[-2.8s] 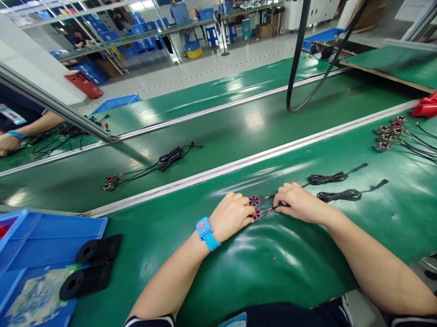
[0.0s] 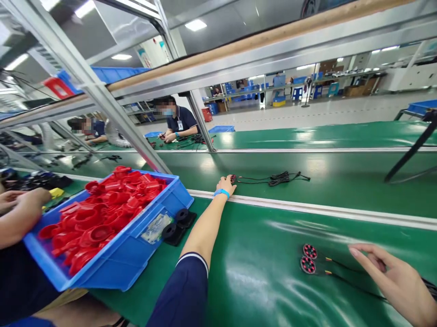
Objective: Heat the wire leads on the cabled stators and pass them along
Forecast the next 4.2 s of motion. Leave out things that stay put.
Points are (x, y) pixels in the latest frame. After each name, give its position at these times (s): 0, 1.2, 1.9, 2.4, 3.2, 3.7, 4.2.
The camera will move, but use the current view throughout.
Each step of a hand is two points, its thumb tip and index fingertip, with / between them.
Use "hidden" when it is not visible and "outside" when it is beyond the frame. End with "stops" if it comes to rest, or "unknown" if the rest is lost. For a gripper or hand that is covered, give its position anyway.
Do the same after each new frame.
red stator with black cable: (310, 252) (310, 252) (310, 252) (310, 252) (319, 274) stops
copper-red stator with black cable: (234, 182) (247, 224) (267, 227) (317, 238) (315, 237) (317, 244) (318, 245)
red stator with black cable: (234, 178) (248, 219) (264, 216) (316, 223) (313, 221) stops
left hand: (236, 185)/(231, 177) (253, 228)/(247, 225) (265, 223)/(264, 221) (309, 232)/(310, 226) (317, 267)/(316, 259) (316, 251)/(318, 245) (314, 254)/(314, 234)
right hand: (354, 254)/(352, 252) (310, 204)/(303, 195) (351, 218)/(345, 211) outside outside outside (346, 255)/(339, 247)

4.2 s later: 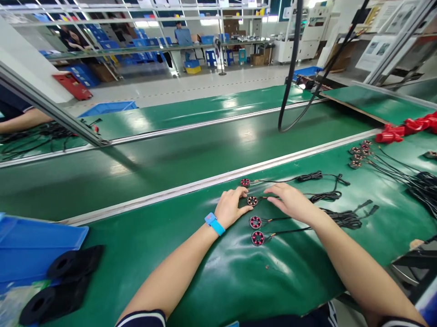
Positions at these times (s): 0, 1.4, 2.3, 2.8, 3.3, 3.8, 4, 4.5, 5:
copper-red stator with black cable: (252, 201) (252, 201) (254, 203) (252, 205) (251, 207) stops
left hand: (252, 209)/(248, 193) (257, 212)/(252, 198) (255, 208)/(256, 198) (257, 212)/(254, 210) (261, 210)/(256, 207) (259, 217)/(255, 214) (259, 211)/(254, 207) (249, 188)/(246, 177) (251, 190)/(252, 181)
right hand: (270, 198)/(265, 195) (268, 200)/(265, 197) (264, 198)/(263, 202) (263, 200)/(257, 193) (270, 194)/(264, 192) (319, 192)/(314, 193) (328, 199)/(328, 199) (265, 181)/(261, 179) (260, 183)/(258, 187)

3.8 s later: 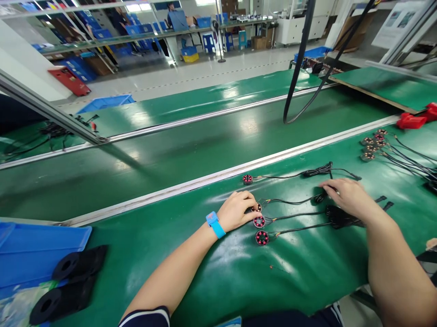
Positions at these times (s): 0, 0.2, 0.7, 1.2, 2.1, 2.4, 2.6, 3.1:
red stator with black cable: (248, 180) (248, 180) (247, 179) (253, 183) (253, 196) stops
left hand: (262, 215)/(258, 212) (263, 209)/(257, 205) (251, 184)/(248, 173) (254, 187)/(255, 178) (259, 206)/(254, 200) (255, 184)/(251, 184) (221, 173)/(221, 177) (258, 198)/(256, 195)
right hand: (327, 188)/(321, 189) (337, 195)/(336, 195) (269, 177)/(264, 175) (263, 179)/(261, 184) (270, 176)/(265, 176) (294, 159)/(292, 160) (310, 166)/(311, 166) (292, 181)/(293, 180)

